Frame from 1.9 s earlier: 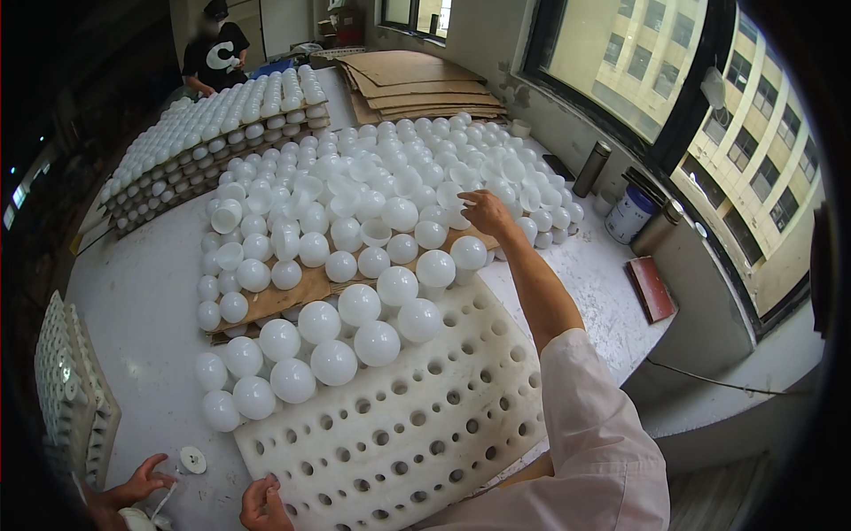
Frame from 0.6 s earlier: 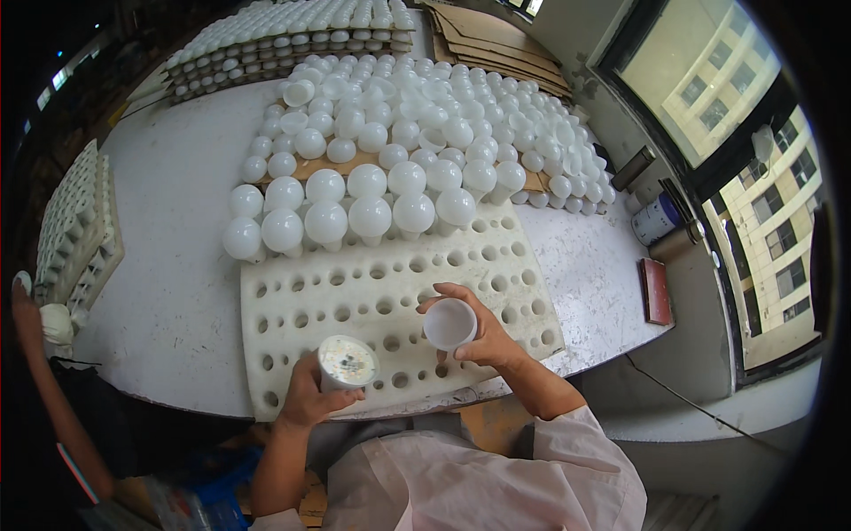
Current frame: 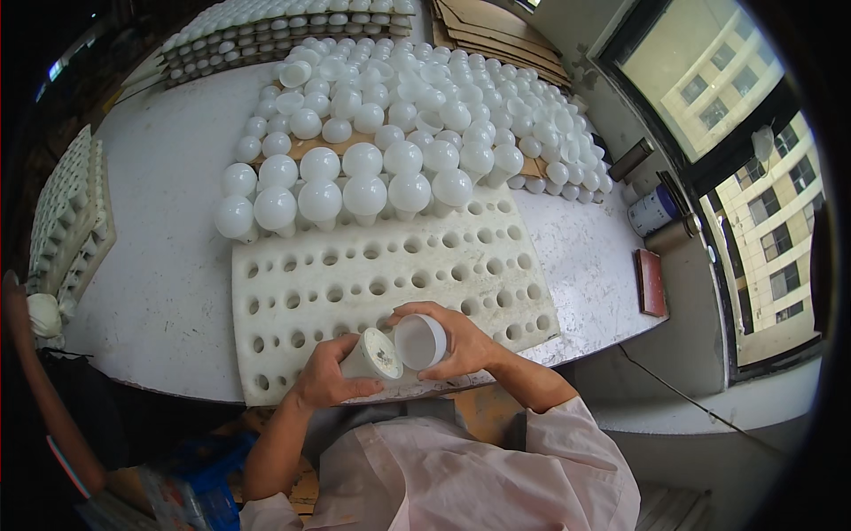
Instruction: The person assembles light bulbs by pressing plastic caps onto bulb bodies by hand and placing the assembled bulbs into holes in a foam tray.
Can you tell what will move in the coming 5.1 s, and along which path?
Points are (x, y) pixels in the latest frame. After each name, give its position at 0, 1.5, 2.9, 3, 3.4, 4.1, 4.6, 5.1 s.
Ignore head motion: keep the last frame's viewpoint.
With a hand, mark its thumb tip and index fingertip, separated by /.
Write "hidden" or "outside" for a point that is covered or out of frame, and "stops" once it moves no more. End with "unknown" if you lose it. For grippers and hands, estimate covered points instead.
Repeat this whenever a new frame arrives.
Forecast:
white plastic bulb cap: (419, 341) (407, 371) (490, 186) stops
white LED bulb body: (372, 357) (378, 370) hidden hidden hidden (478, 204) stops
white plastic bulb cap: hidden hidden (561, 174) (563, 175) (573, 207) (434, 330) (418, 353) (410, 362)
white LED bulb body: hidden hidden (176, 282) (176, 282) (178, 275) (384, 346) (381, 357) (381, 361)
left hand: (381, 388)/(380, 349) (403, 391)/(391, 358) (159, 323)/(145, 295) (162, 322)/(145, 288) (187, 284)/(167, 275) (397, 379)/(390, 341) (396, 389)/(386, 354) (402, 387)/(386, 361)
right hand: (423, 376)/(398, 310) (394, 390)/(377, 353) (550, 175)/(571, 172) (553, 174)/(575, 174) (575, 216)/(575, 193) (425, 372)/(413, 309) (413, 389)/(392, 324) (404, 389)/(383, 332)

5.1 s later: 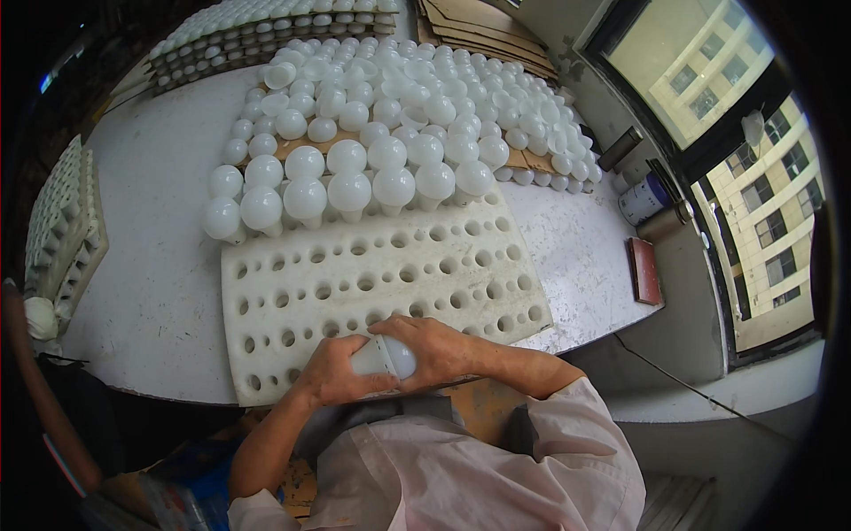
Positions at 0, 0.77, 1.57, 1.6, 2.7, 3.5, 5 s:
white plastic bulb cap: (400, 357) (405, 356) (509, 177) stops
white LED bulb body: (371, 357) (374, 352) hidden hidden (495, 195) stops
white plastic bulb cap: hidden hidden hidden hidden (528, 234) (404, 343) (533, 212)
white LED bulb body: hidden hidden (193, 282) (193, 282) (181, 284) (365, 347) (511, 222)
left hand: (393, 383)/(377, 358) (400, 364)/(381, 355) (295, 329)/(300, 324) (288, 326)/(294, 322) (201, 297)/(194, 281) (375, 378)/(369, 344) (330, 336)/(326, 320)
right hand: (395, 385)/(372, 328) (391, 369)/(384, 342) (514, 161)/(519, 142) (510, 161)/(513, 142) (516, 260)/(527, 209) (405, 376)/(379, 317) (508, 229)/(528, 196)

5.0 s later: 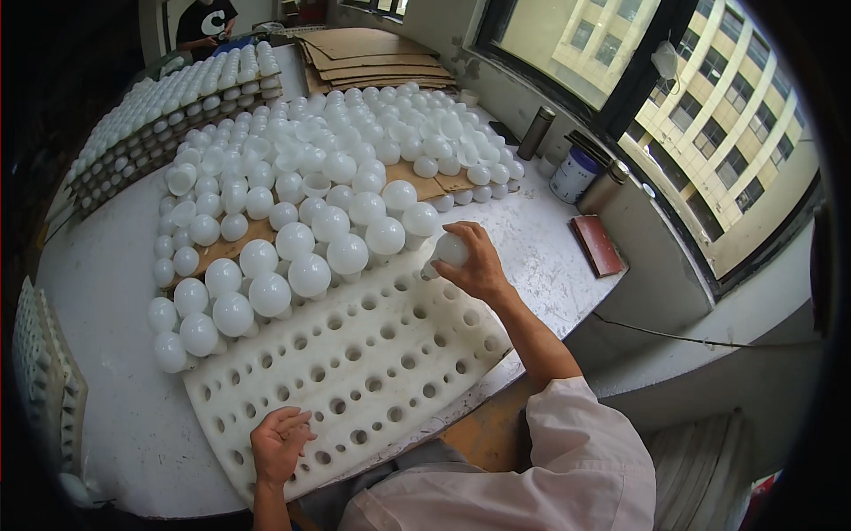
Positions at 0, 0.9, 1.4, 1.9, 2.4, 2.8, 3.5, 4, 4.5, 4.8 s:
white plastic bulb cap: (452, 250) (464, 273) stops
white LED bulb body: (433, 267) (450, 289) stops
white plastic bulb cap: hidden (476, 170) (488, 172) (511, 259) (452, 337) (334, 431) (336, 461) (343, 476) (239, 402) (196, 425)
white LED bulb body: hidden (179, 419) (179, 419) (175, 414) (186, 449) (309, 458) (319, 465) (325, 475) (233, 414) hidden
left hand: (303, 430)/(296, 414) (278, 431)/(281, 426) (256, 447)/(245, 433) (180, 428)/(157, 402) (198, 462)/(188, 434) (321, 486)/(311, 451) (337, 489)/(326, 465) (346, 492)/(328, 464) (265, 458)/(264, 445) (264, 462)/(271, 456)
right hand: (435, 272)/(444, 233) (472, 192)/(481, 171) (483, 184)/(497, 163) (506, 268)/(515, 245) (456, 359)/(442, 312) (354, 461)/(312, 412) (354, 484)/(302, 441) (344, 488)/(310, 472) (255, 424)/(218, 393) (220, 444)/(180, 426)

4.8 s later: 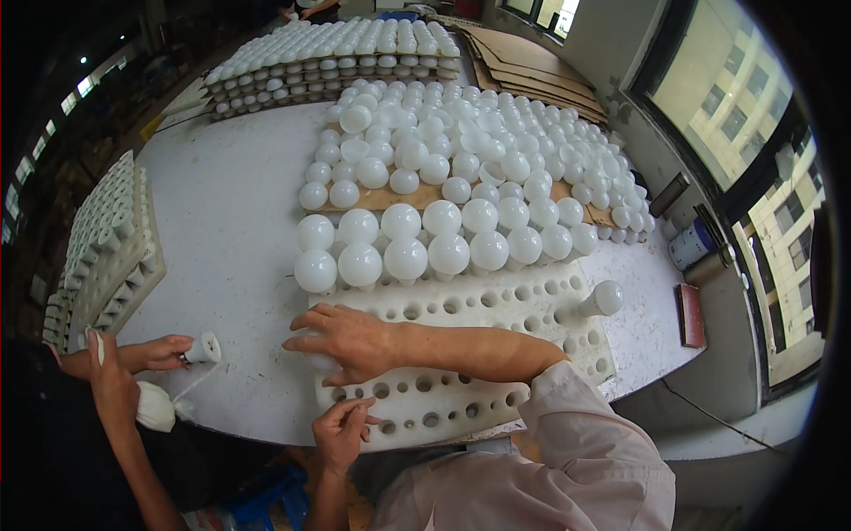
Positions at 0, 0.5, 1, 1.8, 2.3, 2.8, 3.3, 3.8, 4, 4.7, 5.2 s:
white plastic bulb cap: hidden (412, 152) (506, 239) (466, 371) (461, 392) (459, 413) (449, 407) (366, 345) stops
white LED bulb body: hidden (255, 325) (242, 314) (423, 402) (429, 409) (433, 417) (424, 413) hidden hidden hidden hidden
white plastic bulb cap: hidden hidden hidden hidden hidden hidden hidden hidden hidden (493, 139) (469, 312)
left hand: (361, 409)/(368, 404) (314, 421)/(319, 414) (251, 328)/(230, 314) (436, 428)/(427, 398) (442, 434)/(429, 403) (452, 436)/(440, 404) (445, 429)/(435, 404) (398, 409)/(396, 390) (401, 417)/(397, 399) (414, 418)/(413, 411) (392, 412)/(403, 406)
right hand: (331, 377)/(295, 346) (418, 173)/(415, 158) (524, 249)/(494, 209) (468, 408)/(439, 347) (465, 424)/(432, 374) (449, 436)/(426, 396) (448, 427)/(431, 395) (379, 368)/(346, 334) (407, 244)/(393, 212) (483, 159)/(493, 146) (461, 343)/(470, 275)

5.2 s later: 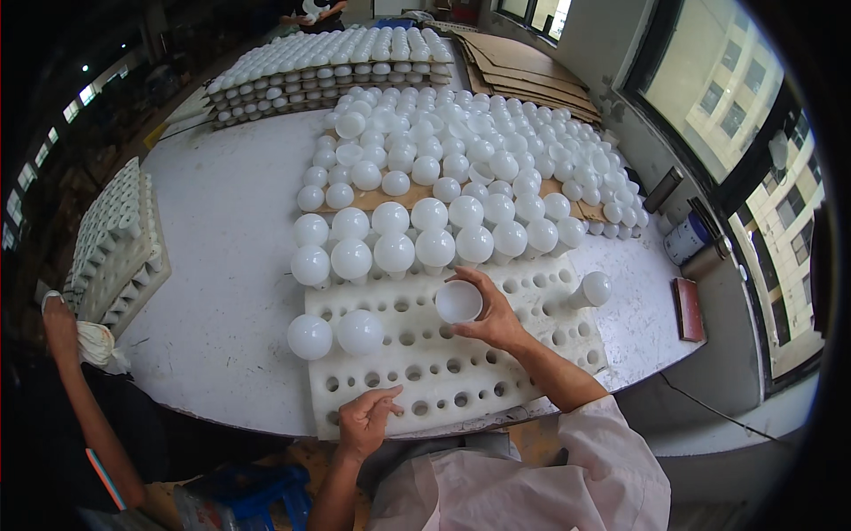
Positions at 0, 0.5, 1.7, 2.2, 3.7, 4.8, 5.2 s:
white plastic bulb cap: (459, 303) (444, 322) (474, 318) (510, 309) (481, 380) (472, 387) (439, 350)
white LED bulb body: hidden hidden hidden (231, 333) (448, 386) (448, 388) (416, 353)
left hand: (385, 400)/(396, 395) (306, 411)/(293, 398) (343, 389)/(337, 378) (318, 389)/(314, 374) (452, 414)/(446, 386) (464, 408)/(454, 402) (357, 379)/(361, 372)
right hand: (451, 333)/(459, 267) (436, 351)/(440, 298) (464, 344)/(470, 292) (501, 335)/(508, 285) (481, 409)/(455, 356) (460, 409)/(454, 370) (442, 379)/(422, 335)

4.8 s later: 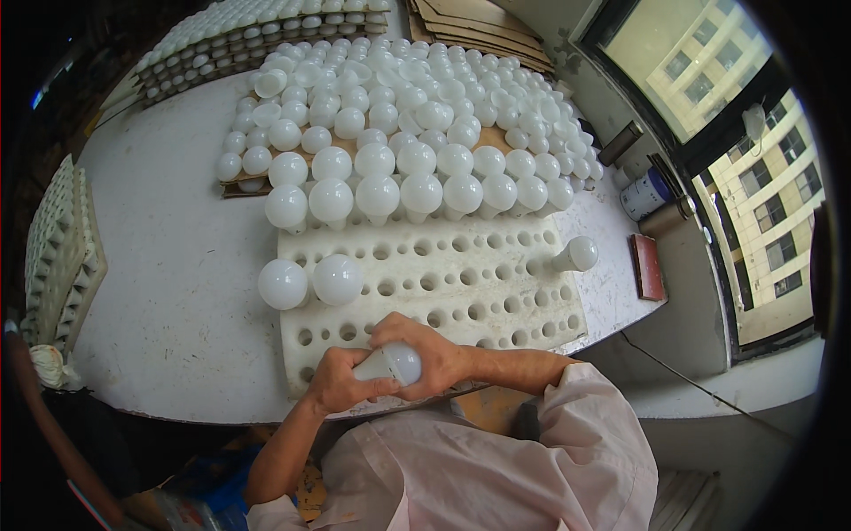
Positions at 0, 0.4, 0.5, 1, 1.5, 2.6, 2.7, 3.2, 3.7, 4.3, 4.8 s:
white plastic bulb cap: (402, 364) (358, 326) (321, 329) (291, 334) stops
white LED bulb body: (374, 366) (326, 334) hidden hidden hidden hidden hidden hidden hidden hidden hidden
white plastic bulb cap: hidden hidden hidden hidden (418, 131) (424, 312) (421, 330) (404, 366) (400, 379) (411, 393) (339, 381)
white LED bulb body: hidden hidden hidden hidden (162, 316) (329, 380) (364, 369) (373, 378) (370, 382) (376, 391) hidden
left hand: (396, 386)/(387, 378) (283, 359)/(287, 351) (263, 353)/(267, 345) (268, 357)/(270, 355) (264, 365)/(265, 361) (336, 410)/(323, 365) (382, 401)/(371, 360) (388, 405)/(377, 365) (395, 407)/(381, 369) (403, 405)/(384, 384) (274, 381)/(277, 375)
right hand: (393, 387)/(378, 347) (366, 357)/(333, 311) (340, 357)/(299, 320) (391, 145)/(380, 123) (422, 137)/(406, 124) (417, 350)/(398, 279) (416, 373)/(391, 303) (411, 400)/(375, 342) (397, 411)/(369, 352) (397, 404)/(388, 389) (351, 401)/(318, 387)

